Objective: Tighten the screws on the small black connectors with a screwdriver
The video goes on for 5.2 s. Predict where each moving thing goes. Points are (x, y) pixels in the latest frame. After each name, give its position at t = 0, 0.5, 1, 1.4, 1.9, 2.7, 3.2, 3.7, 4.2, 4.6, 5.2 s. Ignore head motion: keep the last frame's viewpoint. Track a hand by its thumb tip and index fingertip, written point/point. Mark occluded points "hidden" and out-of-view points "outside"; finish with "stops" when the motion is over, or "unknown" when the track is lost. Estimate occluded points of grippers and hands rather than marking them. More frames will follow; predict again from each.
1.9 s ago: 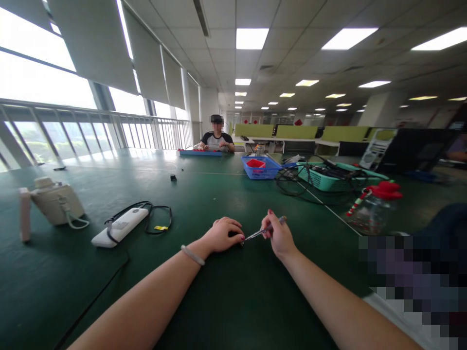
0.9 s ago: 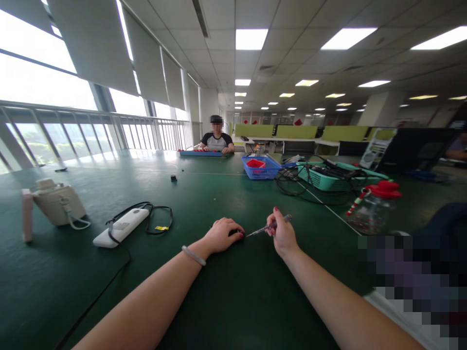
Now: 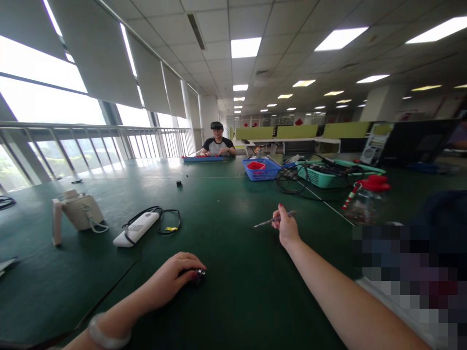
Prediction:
small black connector: (199, 275) (161, 269) (149, 272) (157, 277) hidden hidden hidden hidden hidden hidden hidden
small black connector: hidden (164, 281) (164, 281) (164, 281) (164, 281) (164, 281) (164, 281) (164, 281) (166, 273) (169, 279) (193, 277)
left hand: (195, 272)/(206, 269) (157, 269)/(166, 262) (145, 273)/(153, 258) (153, 280)/(162, 267) (156, 280)/(170, 276) (145, 290)/(179, 280) (146, 297)/(176, 288) (152, 281)/(159, 257) (156, 288)/(160, 262) (167, 291)/(169, 265) (186, 287)/(194, 271)
right hand: (278, 203)/(275, 217) (277, 203)/(274, 217) (276, 203)/(274, 217) (274, 204)/(272, 218) (273, 204)/(271, 218) (272, 205)/(270, 219) (272, 205)/(270, 219) (271, 205)/(269, 220) stops

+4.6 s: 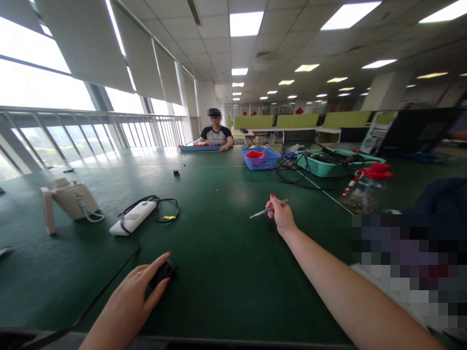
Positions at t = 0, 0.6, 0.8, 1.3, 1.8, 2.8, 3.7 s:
slim silver screwdriver: (269, 209) (267, 210) (264, 208) (249, 210) (252, 216) (245, 228) (244, 227)
small black connector: (166, 269) (191, 266) (227, 231) (233, 207) stops
left hand: (166, 278)/(168, 253) (185, 274)/(193, 259) (225, 239)/(231, 230) (235, 214)/(238, 208) (234, 217)/(234, 204) stops
right hand: (270, 195)/(268, 209) (268, 196)/(266, 210) (265, 196)/(262, 209) (247, 214)/(244, 209) (249, 215)/(247, 217) (240, 227)/(238, 230) (239, 226)/(238, 229)

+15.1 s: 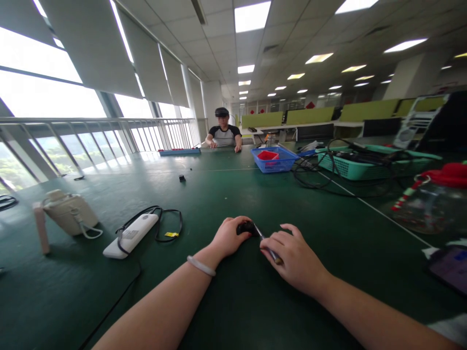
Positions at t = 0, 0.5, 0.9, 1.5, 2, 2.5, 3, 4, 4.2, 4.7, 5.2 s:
slim silver screwdriver: (266, 244) (266, 253) (265, 249) (265, 248) (268, 243) (271, 240) (282, 224) (284, 227) (285, 227) (281, 230) (282, 231)
small black connector: (247, 228) (246, 228) (246, 229) (247, 229) (248, 229) (250, 230) (251, 231) (254, 238) stops
left hand: (248, 234)/(252, 221) (248, 234)/(251, 221) (248, 234)/(251, 221) (249, 235)/(252, 220) (252, 238)/(252, 217) (252, 238)/(251, 218) (253, 238)/(255, 223) (258, 250)/(260, 234) stops
right hand: (266, 248)/(262, 250) (264, 256)/(259, 255) (263, 253)/(257, 251) (264, 251)/(257, 247) (267, 245)/(260, 241) (270, 242)/(264, 236) (284, 223)/(278, 220) (285, 225)/(281, 224) (287, 223)/(282, 225) (280, 225)/(276, 229) (282, 226)/(279, 227)

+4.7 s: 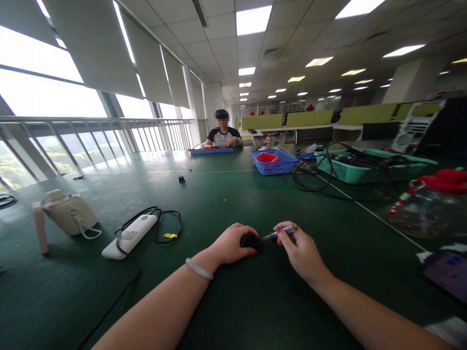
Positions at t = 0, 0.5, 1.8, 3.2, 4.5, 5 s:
slim silver screwdriver: (278, 233) (280, 234) (278, 234) (270, 243) (264, 246) (265, 246)
right hand: (278, 228)/(274, 232) (280, 229)/(277, 230) (280, 232)/(278, 216) (275, 242)/(271, 233) (269, 249)/(262, 240) (271, 250)/(264, 238)

